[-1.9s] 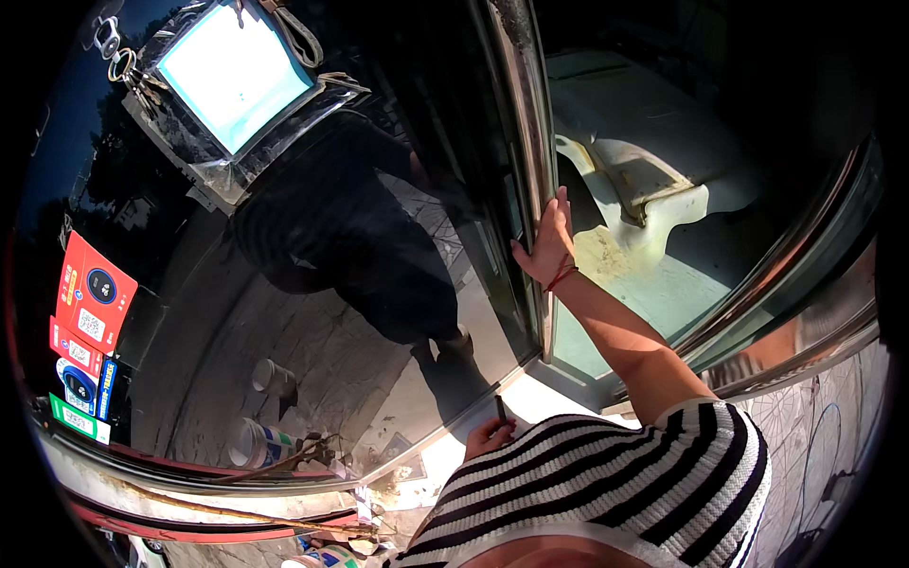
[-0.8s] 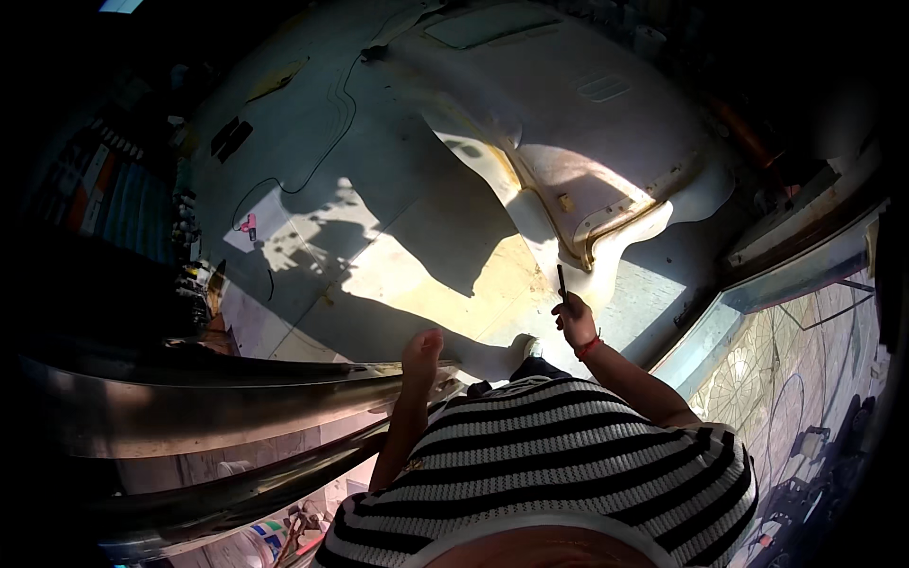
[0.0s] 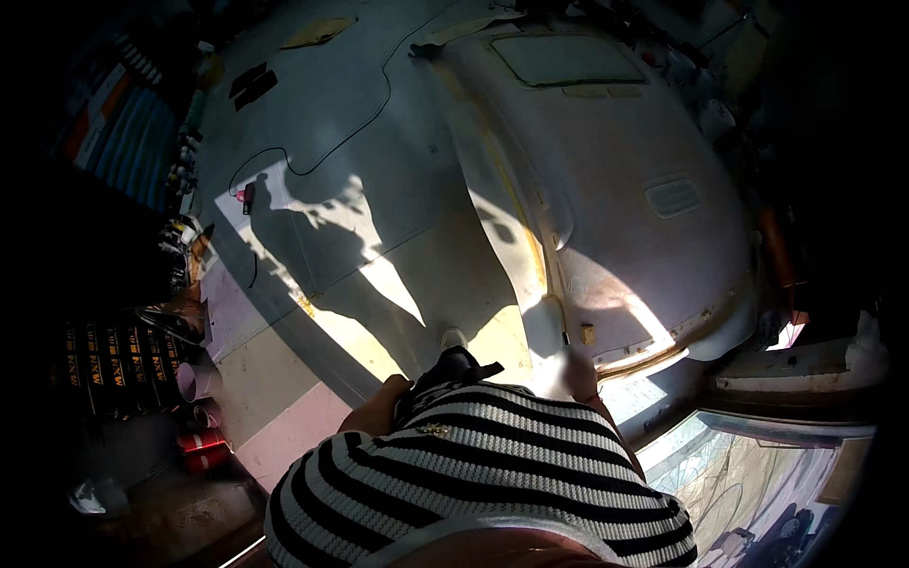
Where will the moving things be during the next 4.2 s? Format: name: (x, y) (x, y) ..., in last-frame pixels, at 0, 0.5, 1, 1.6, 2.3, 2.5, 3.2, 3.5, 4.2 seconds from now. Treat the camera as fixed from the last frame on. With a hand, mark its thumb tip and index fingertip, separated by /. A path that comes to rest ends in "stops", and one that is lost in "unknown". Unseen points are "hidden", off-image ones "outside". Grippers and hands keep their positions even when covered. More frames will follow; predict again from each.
slim metal utility knife: (567, 345) (542, 274) (475, 145) (330, 101) (241, 172) (264, 207) (226, 161) (239, 157) (247, 159)
left hand: (414, 384)/(405, 387) (391, 266)/(390, 273) (335, 268)/(337, 272) (337, 101)/(347, 107) (247, 170)/(253, 168) (272, 202)/(275, 203) (227, 156)/(234, 159) (239, 153)/(242, 155) (247, 156)/(245, 157)
right hand: (569, 366)/(567, 352) (547, 297)/(541, 289) (480, 153)/(476, 155) (339, 108)/(333, 98) (299, 84)/(296, 87) (270, 84)/(268, 88) (254, 93)/(253, 96) (242, 125)/(241, 129) (249, 193)/(246, 200)

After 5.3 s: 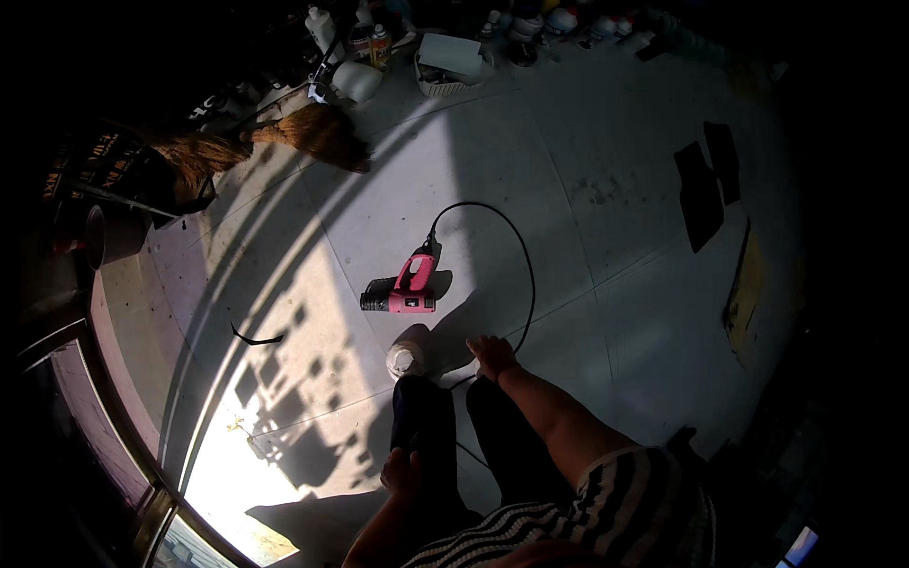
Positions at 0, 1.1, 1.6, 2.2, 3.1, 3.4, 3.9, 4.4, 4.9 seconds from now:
slim metal utility knife: hidden (480, 555) (494, 557) (505, 558) (446, 565) outside (432, 556) (427, 567) (427, 562)
left hand: (417, 454)/(405, 459) (474, 561)/(471, 555) unknown
right hand: (479, 353)/(473, 345) (486, 566)/(482, 554) (394, 565)/(392, 565) outside/(490, 563) outside/(438, 567) outside (427, 563)/(423, 559) outside outside/(419, 564)

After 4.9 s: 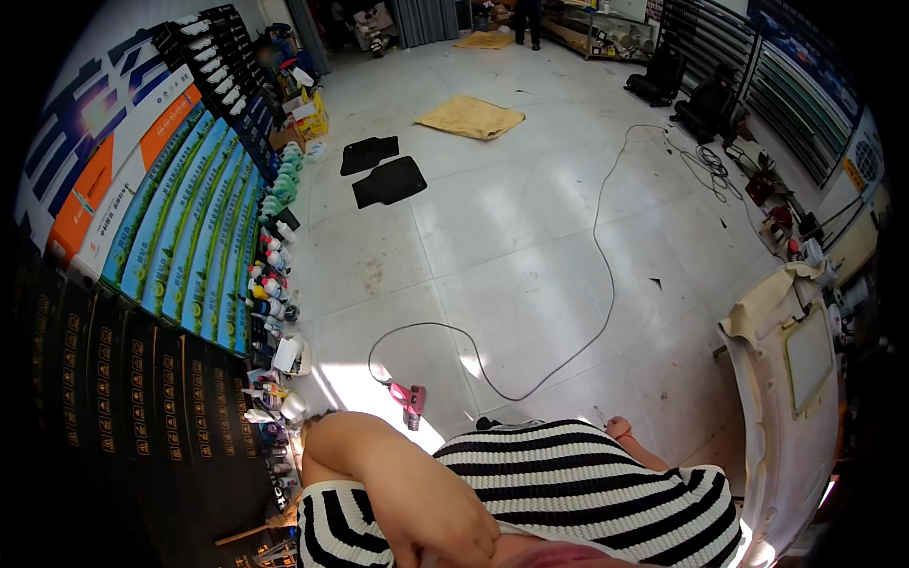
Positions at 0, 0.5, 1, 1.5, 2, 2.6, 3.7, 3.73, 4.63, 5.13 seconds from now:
slim metal utility knife: (602, 416) (593, 424) (591, 449) (605, 479) hidden hidden hidden hidden (723, 456) (736, 414)
grey and beige headliner fabric strip: (741, 390) (741, 390) (741, 390) (741, 390) (741, 390) (741, 390) (741, 390) (741, 390) (739, 393) (723, 370)
left hand: outside outside/(431, 561) (401, 548)/(409, 541) outside outside (728, 424)/(731, 429) (677, 360)/(679, 366) (678, 366)/(679, 372) (738, 353)/(749, 333) (733, 324)/(733, 319)
right hand: (610, 422)/(608, 423) (600, 429)/(599, 432) (600, 459)/(596, 462) (612, 487)/(608, 487) (630, 522)/(627, 524) (648, 532)/(642, 534) (638, 534)/(638, 536) (642, 536)/(643, 538) (722, 466)/(721, 464) (739, 424)/(738, 420)

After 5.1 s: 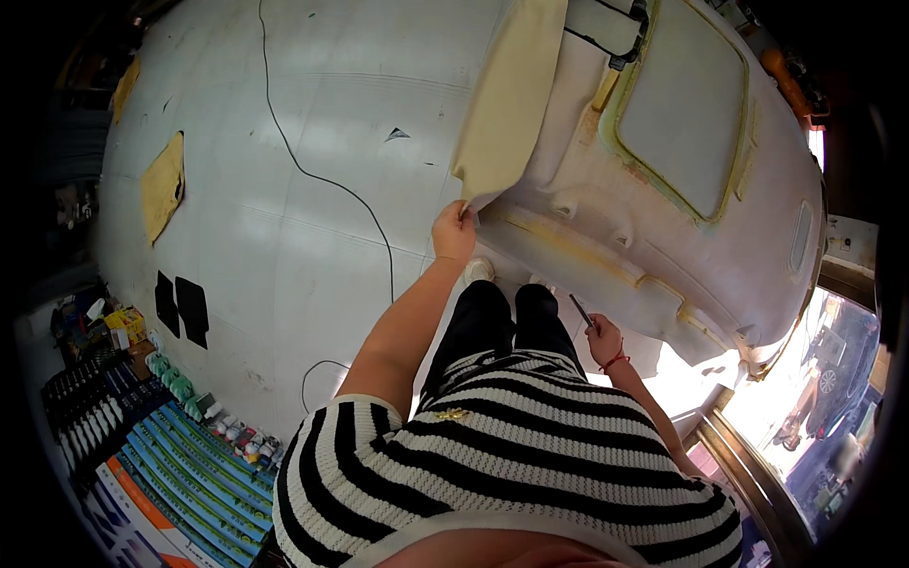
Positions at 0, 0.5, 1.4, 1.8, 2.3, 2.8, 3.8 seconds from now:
slim metal utility knife: (581, 311) (564, 275) (509, 229) (512, 228) hidden hidden (545, 253)
grey and beige headliner fabric strip: (525, 248) (473, 226) (489, 243) (491, 257) (486, 257) (475, 251) (511, 262)
left hand: (473, 216)/(468, 204) (393, 182)/(391, 184) (458, 214)/(461, 215) (474, 204)/(477, 201) (470, 203)/(475, 201) (468, 201)/(470, 198) (457, 217)/(458, 216)
right hand: (592, 328)/(590, 318) (579, 287)/(583, 283) (529, 237)/(521, 229) (523, 238)/(520, 235) (518, 241)/(515, 239) (511, 251)/(509, 251) (563, 265)/(560, 263)

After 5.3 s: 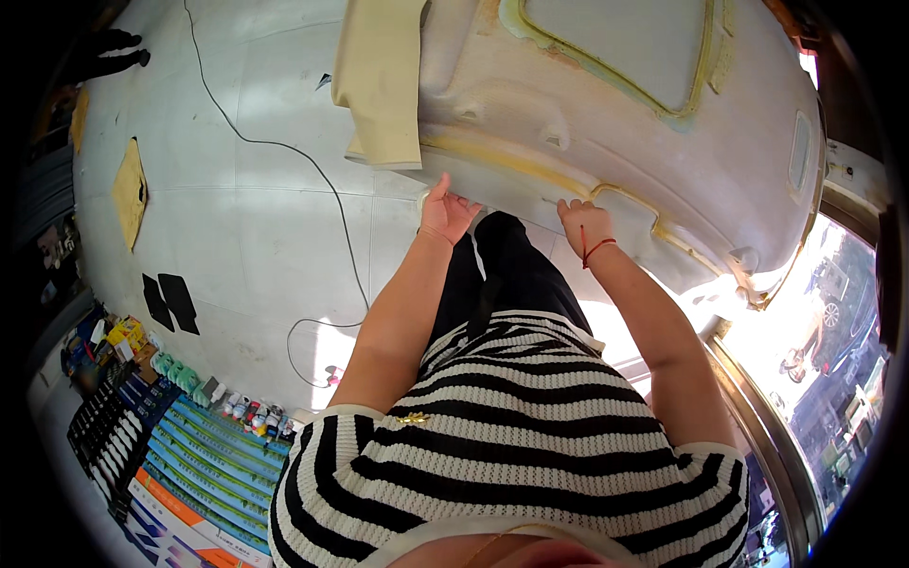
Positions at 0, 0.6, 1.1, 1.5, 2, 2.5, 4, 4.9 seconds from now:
slim metal utility knife: (552, 203) (572, 214) (588, 221) (583, 216) (605, 208) (617, 204) (643, 225) (651, 243)
grey and beige headliner fabric strip: (490, 187) (514, 200) (521, 197) (516, 203) (529, 209) (530, 214) (561, 227) (563, 237)
left hand: (446, 173)/(461, 168) (503, 219)/(509, 215) (496, 214)/(506, 208) (538, 221)/(536, 214) (542, 228)/(533, 219) (539, 233)/(535, 226) (570, 240)/(572, 234) (570, 250)/(571, 244)
right hand: (571, 218)/(570, 210) (599, 234)/(588, 217) (608, 239)/(604, 227) (601, 228)/(598, 223) (623, 212)/(619, 207) (640, 207)/(636, 203) (657, 237)/(657, 234) (664, 255)/(661, 250)

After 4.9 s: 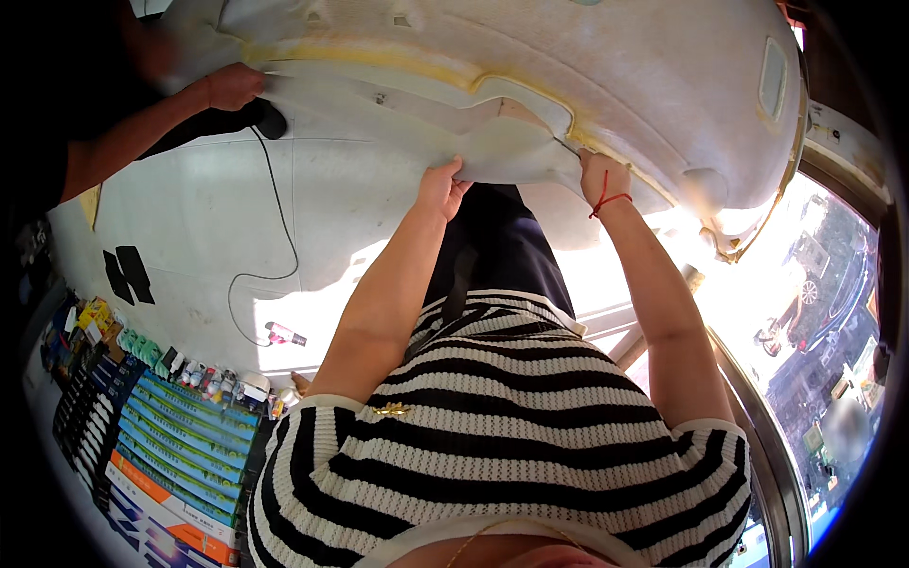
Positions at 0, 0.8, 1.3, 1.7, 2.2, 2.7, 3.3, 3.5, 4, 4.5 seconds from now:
slim metal utility knife: (568, 148) (584, 160) (576, 160) (606, 178) (645, 199) (664, 211) (655, 208) (665, 217) (688, 237) (685, 241)
grey and beige headliner fabric strip: (447, 142) (461, 146) (493, 142) (499, 159) (507, 184) (513, 192) (592, 197) (602, 225) (612, 250) (611, 272)
left hand: (456, 156)/(460, 151) (455, 159)/(458, 155) (540, 167)/(531, 166) (537, 185)/(532, 186) (536, 208)/(533, 208) (533, 218)/(528, 208) (625, 211)/(614, 210) (620, 227)/(611, 225) (602, 256)/(593, 250) (603, 281)/(595, 274)
right hand: (587, 162)/(584, 158) (600, 167)/(600, 163) (594, 169)/(593, 167) (628, 191)/(623, 184) (664, 211)/(657, 200) (676, 221)/(673, 215) (665, 216)/(664, 212) (678, 226)/(674, 220) (696, 244)/(696, 239) (695, 248)/(692, 243)

